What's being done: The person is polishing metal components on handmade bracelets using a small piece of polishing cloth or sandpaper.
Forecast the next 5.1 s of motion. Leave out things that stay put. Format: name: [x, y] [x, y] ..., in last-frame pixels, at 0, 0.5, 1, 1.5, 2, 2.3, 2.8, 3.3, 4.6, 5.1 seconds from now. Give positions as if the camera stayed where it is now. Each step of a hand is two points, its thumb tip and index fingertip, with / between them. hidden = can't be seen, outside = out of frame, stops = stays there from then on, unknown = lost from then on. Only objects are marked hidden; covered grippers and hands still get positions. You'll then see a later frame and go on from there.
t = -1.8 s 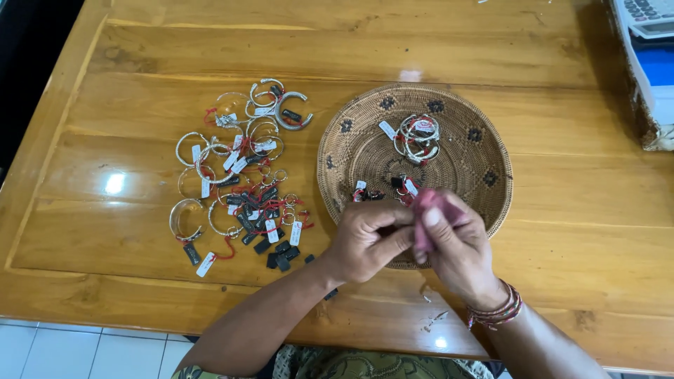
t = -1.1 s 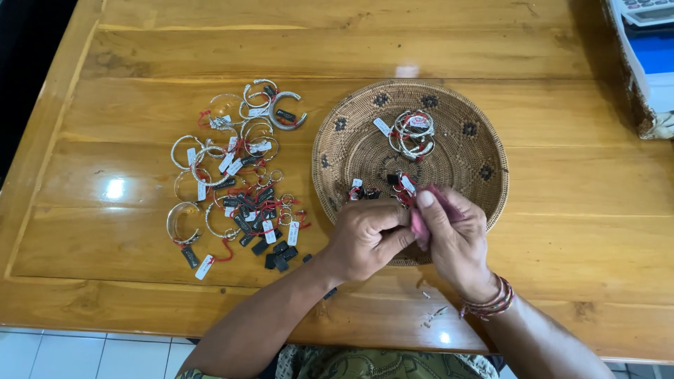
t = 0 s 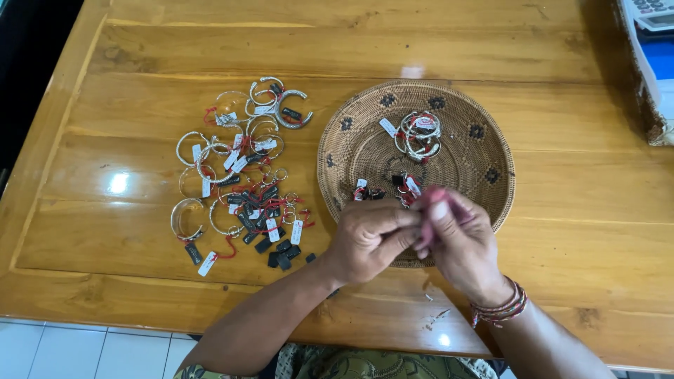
left hand: [430, 230]/[438, 233] [425, 224]/[428, 230] [421, 227]/[433, 228] [427, 227]/[429, 226] [418, 223]/[420, 232] [423, 226]/[423, 233] [419, 235]/[432, 239] [424, 230]/[427, 234] [415, 231]/[423, 237] [421, 228]/[419, 223]
right hand: [439, 203]/[420, 209] [422, 206]/[414, 216] [434, 197]/[420, 212] [422, 202]/[419, 214] [419, 211]/[418, 217] [415, 218]/[414, 213] [430, 203]/[421, 227] [427, 209]/[424, 221] [419, 209]/[415, 228] [429, 203]/[422, 214]

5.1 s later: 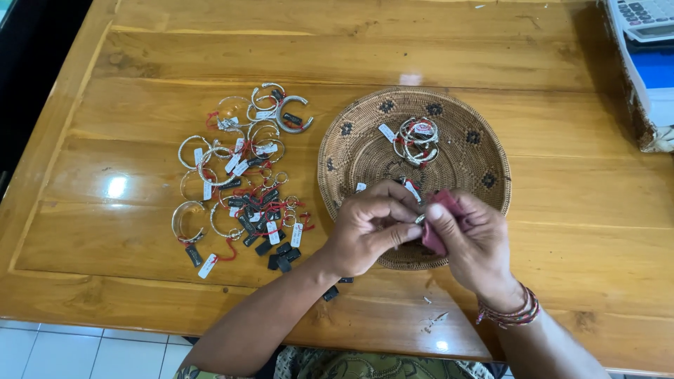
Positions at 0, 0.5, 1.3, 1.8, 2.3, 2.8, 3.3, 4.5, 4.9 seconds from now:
pink polishing cloth: [440, 218] [472, 194] [426, 218] [429, 230] [423, 230] [430, 228] [432, 221] [425, 237] [431, 221]
small silver ring with tag: [419, 219] [405, 200] [408, 212] [413, 213] stops
left hand: [422, 230]/[420, 225] [402, 207]/[411, 189] [412, 219]/[414, 208] [413, 223]/[414, 206] [411, 224]/[406, 210] [410, 224]/[413, 208] [411, 224]/[413, 207] [413, 222]/[413, 227] [411, 227]/[416, 209]
right hand: [429, 206]/[423, 217] [450, 193]/[464, 193] [413, 225]/[413, 235] [416, 230]/[412, 225] [419, 228]/[419, 220] [420, 230]/[418, 227] [423, 228]/[417, 222] [414, 236]/[415, 227] [419, 232]/[418, 232]

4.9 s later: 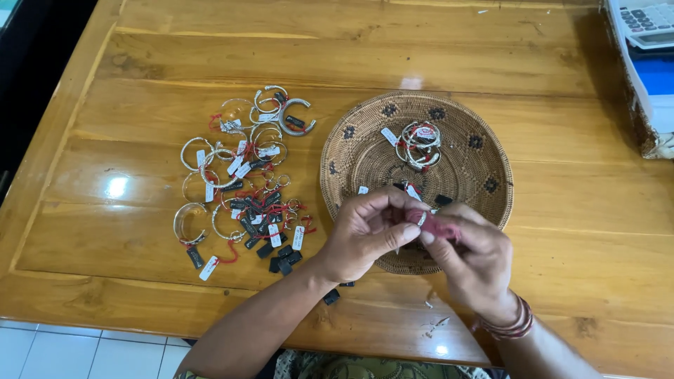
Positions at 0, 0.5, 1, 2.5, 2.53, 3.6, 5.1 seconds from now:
pink polishing cloth: [435, 225] [435, 223] [435, 227] [436, 226] [436, 227] [435, 219] [445, 210]
right hand: [424, 236]/[422, 236] [421, 233]/[419, 238] [425, 235]/[421, 224] [419, 232]/[415, 236] [420, 233]/[416, 236] [416, 224]/[419, 240] [431, 219]/[425, 223]

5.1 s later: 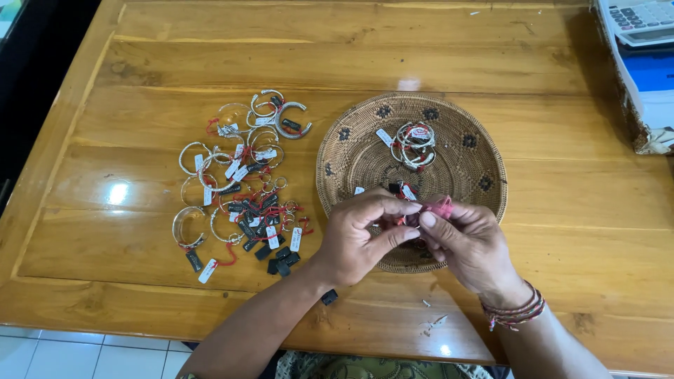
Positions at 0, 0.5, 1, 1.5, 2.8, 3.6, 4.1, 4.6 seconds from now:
pink polishing cloth: [438, 208] [413, 216] [412, 214] [417, 219] [419, 221] [413, 225] [426, 215] [419, 218]
left hand: [416, 230]/[418, 205] [411, 228]/[410, 207] [413, 224]/[410, 212] [415, 229]/[411, 227] [407, 218]/[412, 213] [406, 216]/[401, 227] [411, 219]/[413, 208] [415, 221]/[409, 230]
right hand: [424, 217]/[419, 222] [418, 234]/[413, 220] [420, 233]/[418, 226] [425, 233]/[412, 226] [418, 230]/[411, 230] [414, 233]/[405, 231] [424, 223]/[414, 224] [421, 229]/[410, 227]

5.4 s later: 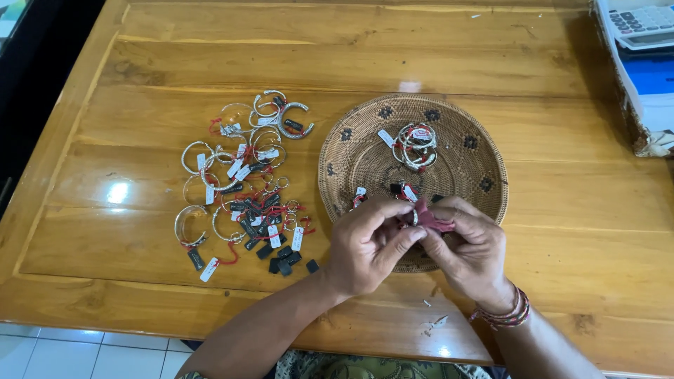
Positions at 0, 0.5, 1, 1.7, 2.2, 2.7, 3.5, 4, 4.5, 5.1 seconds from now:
pink polishing cloth: [430, 219] [427, 223] [423, 230] [424, 233] [423, 221] stops
left hand: [418, 229]/[409, 212] [420, 225]/[411, 215] [415, 221]/[408, 228] [413, 220]/[412, 227] [416, 227]/[410, 227] [418, 216]/[424, 221] [417, 222]/[410, 203] [411, 214]/[425, 205] [415, 220]/[418, 207] [416, 221]/[418, 219]
right hand: [417, 227]/[417, 225] [416, 230]/[414, 228] [411, 235]/[408, 230] [413, 236]/[408, 235] [415, 230]/[412, 227] [416, 233]/[413, 231] [413, 231]/[413, 233] [422, 223]/[416, 222] stops

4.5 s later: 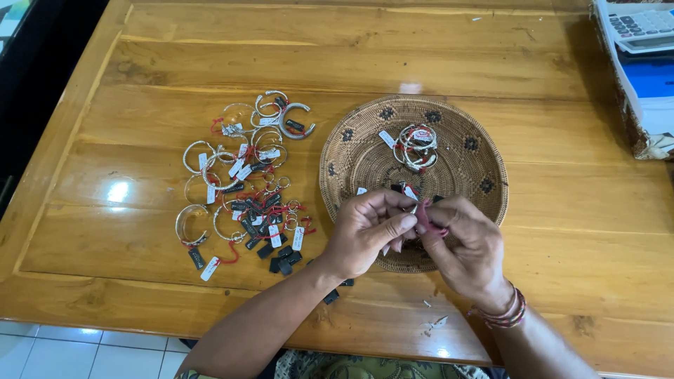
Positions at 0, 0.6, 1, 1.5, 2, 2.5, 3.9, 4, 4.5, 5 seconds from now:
pink polishing cloth: [427, 220] [427, 221] [432, 219] [441, 217] [433, 222] [430, 221] [431, 222] [427, 223] [418, 222] [415, 227]
left hand: [415, 219]/[418, 206] [415, 220]/[418, 218] [418, 228]/[419, 216] [417, 229]/[418, 212] [426, 232]/[421, 229] [427, 236]/[424, 238] [433, 237]/[431, 245] [425, 238]/[418, 241] [416, 224]/[411, 240] [421, 234]/[410, 246]
right hand: [424, 222]/[416, 220] [418, 225]/[419, 222] [423, 233]/[420, 238] [453, 227]/[437, 228] [431, 227]/[426, 226] [427, 211]/[422, 220] [432, 215]/[425, 221] [431, 216]/[422, 220] [424, 217]/[417, 223] [418, 227]/[414, 214]

